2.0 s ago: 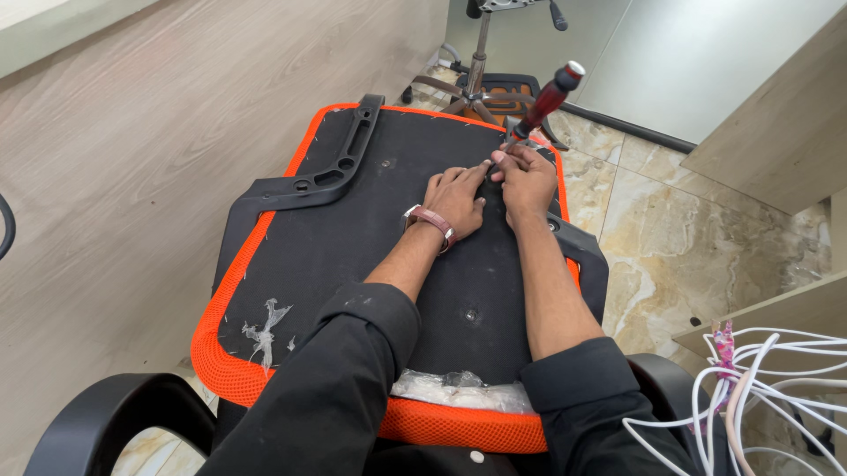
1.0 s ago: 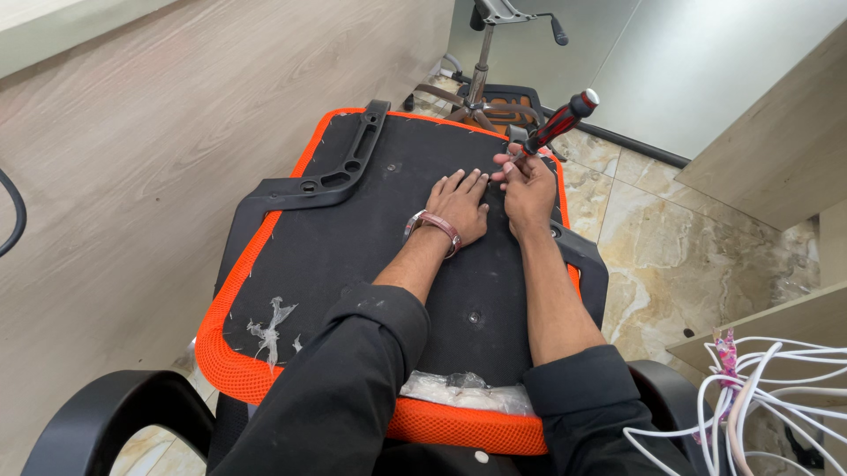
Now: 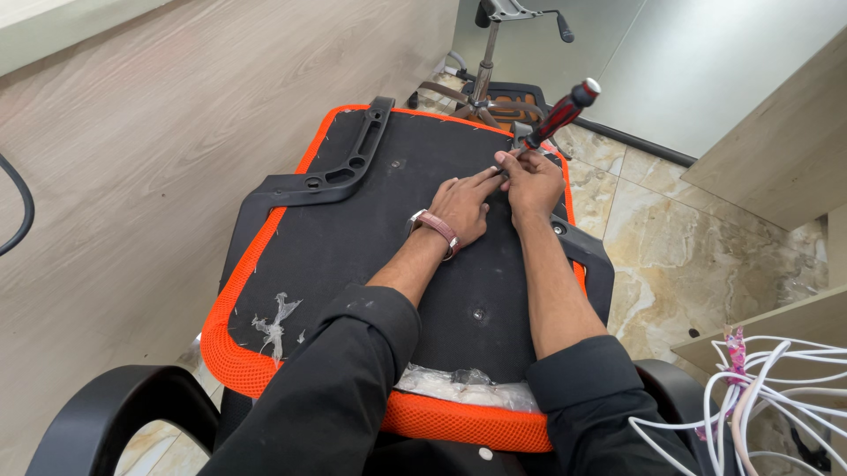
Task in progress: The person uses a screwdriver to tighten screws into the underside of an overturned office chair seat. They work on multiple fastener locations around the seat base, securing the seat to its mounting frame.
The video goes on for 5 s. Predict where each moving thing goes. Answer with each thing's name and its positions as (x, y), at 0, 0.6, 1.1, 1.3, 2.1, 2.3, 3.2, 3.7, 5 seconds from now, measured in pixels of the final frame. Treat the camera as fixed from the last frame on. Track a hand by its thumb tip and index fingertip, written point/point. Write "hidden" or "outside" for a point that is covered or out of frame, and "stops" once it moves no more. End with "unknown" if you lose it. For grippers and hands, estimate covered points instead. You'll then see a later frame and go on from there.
red and black screwdriver: (549, 126) (542, 125) (559, 132) (556, 135) (564, 143) (562, 141) (562, 142) (559, 135) (554, 144)
right hand: (500, 155)/(505, 157) (504, 155)/(514, 147) (511, 155)/(515, 150) (504, 154)/(516, 155) (543, 138)/(569, 117) (535, 145)/(559, 132) (545, 135)/(568, 121) (539, 133)/(575, 110) (535, 149)/(579, 112)

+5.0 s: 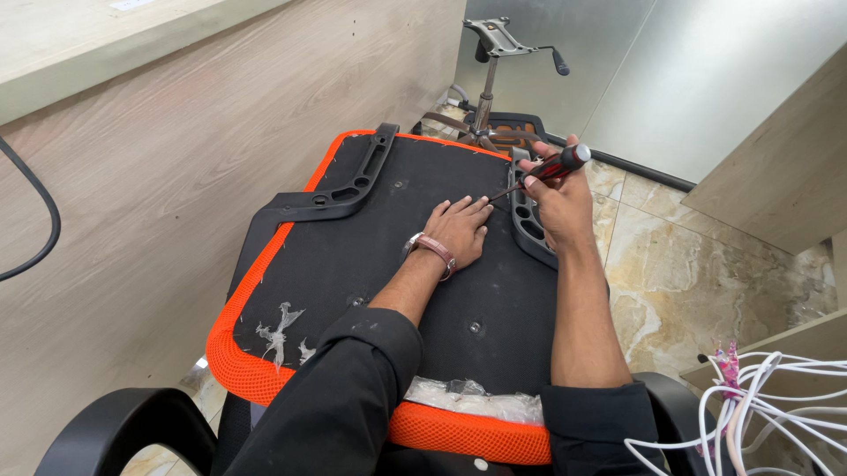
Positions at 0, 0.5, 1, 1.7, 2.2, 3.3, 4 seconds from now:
right hand: (528, 174)/(569, 140) (535, 170)/(548, 153) (528, 176)/(548, 147) (513, 175)/(530, 159) (527, 174)/(549, 147) (524, 165)/(548, 138) (505, 164)/(529, 168)

